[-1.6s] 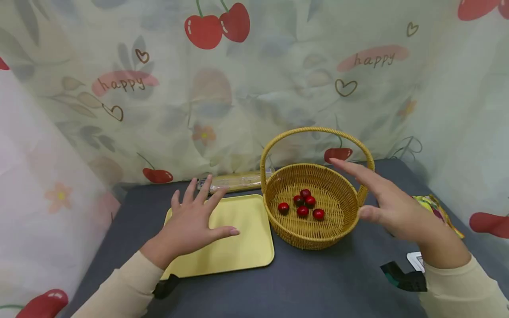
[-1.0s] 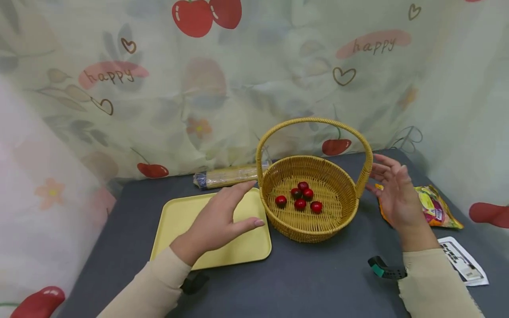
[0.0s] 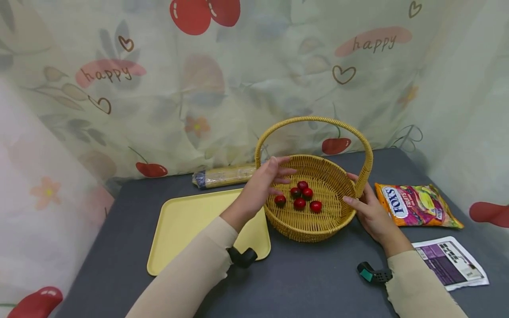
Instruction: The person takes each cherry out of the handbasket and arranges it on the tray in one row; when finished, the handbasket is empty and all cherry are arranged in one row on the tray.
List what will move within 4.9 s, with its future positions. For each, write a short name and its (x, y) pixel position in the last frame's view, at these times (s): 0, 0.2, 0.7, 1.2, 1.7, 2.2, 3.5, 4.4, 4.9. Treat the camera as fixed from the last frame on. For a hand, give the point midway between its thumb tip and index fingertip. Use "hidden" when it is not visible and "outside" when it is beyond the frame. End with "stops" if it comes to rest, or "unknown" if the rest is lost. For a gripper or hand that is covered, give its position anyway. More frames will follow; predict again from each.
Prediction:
red cherry: (316, 207) (316, 207) (316, 207) (316, 207) (317, 206) (320, 210) (275, 187) (235, 203) (250, 216)
left hand: (285, 157) (290, 154) (310, 161) (322, 177) (321, 204) (324, 209) (280, 186) (240, 202) (253, 215)

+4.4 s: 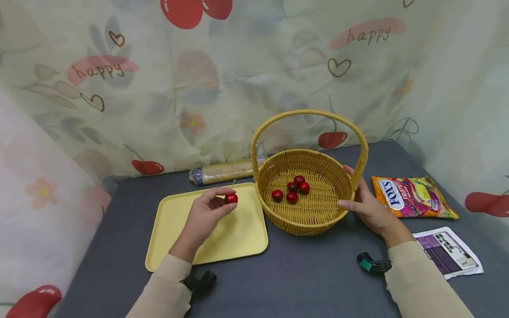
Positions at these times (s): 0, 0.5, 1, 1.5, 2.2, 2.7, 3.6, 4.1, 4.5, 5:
red cherry: (231, 199) (247, 212) (253, 220) (257, 222) stops
left hand: (236, 198) (250, 211) (257, 219) (260, 221) (260, 220) (253, 207) (252, 174) (274, 154) (277, 157) (288, 178)

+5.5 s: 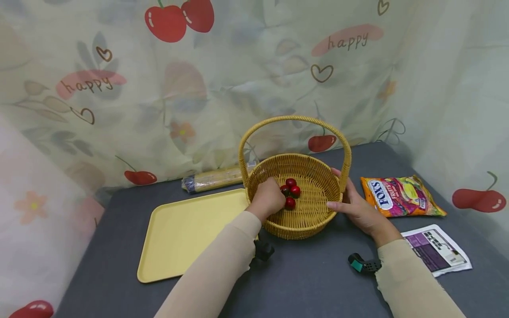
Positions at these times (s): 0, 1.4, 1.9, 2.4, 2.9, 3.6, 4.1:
red cherry: hidden (262, 176) (241, 180) (228, 194) (228, 214) (233, 226) (235, 228)
left hand: (278, 194) (264, 173) (246, 178) (234, 192) (233, 211) (237, 223) (238, 225)

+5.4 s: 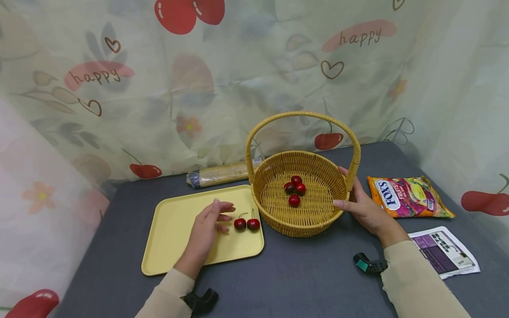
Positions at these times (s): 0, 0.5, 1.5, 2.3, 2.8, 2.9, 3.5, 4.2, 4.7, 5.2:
red cherry: (294, 201) (294, 201) (294, 201) hidden hidden hidden (302, 200) (298, 186) (278, 193) (248, 200)
left hand: (227, 200) (237, 186) (283, 160) (302, 188) (301, 198) (301, 198) (306, 200) (302, 184) (280, 189) (251, 196)

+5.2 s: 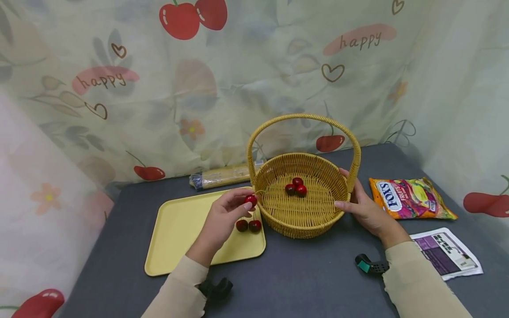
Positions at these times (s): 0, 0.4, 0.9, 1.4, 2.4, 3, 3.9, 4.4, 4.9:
red cherry: (251, 201) (232, 209) (227, 220) (228, 226) stops
left hand: (253, 197) (235, 206) (230, 217) (231, 221) (226, 210) (224, 189) (268, 157) (284, 155) (289, 166)

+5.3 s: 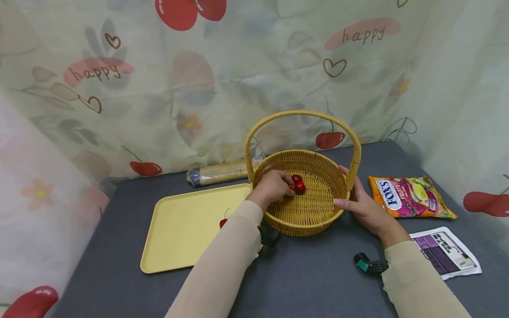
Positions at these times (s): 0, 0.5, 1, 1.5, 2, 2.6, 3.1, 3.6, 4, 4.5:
red cherry: (290, 186) (292, 180) (290, 165) (276, 178) (238, 185) (213, 208) (211, 224) stops
left hand: (293, 188) (292, 176) (294, 161) (279, 175) (244, 183) (219, 206) (216, 220) (216, 222) (217, 223) (215, 217)

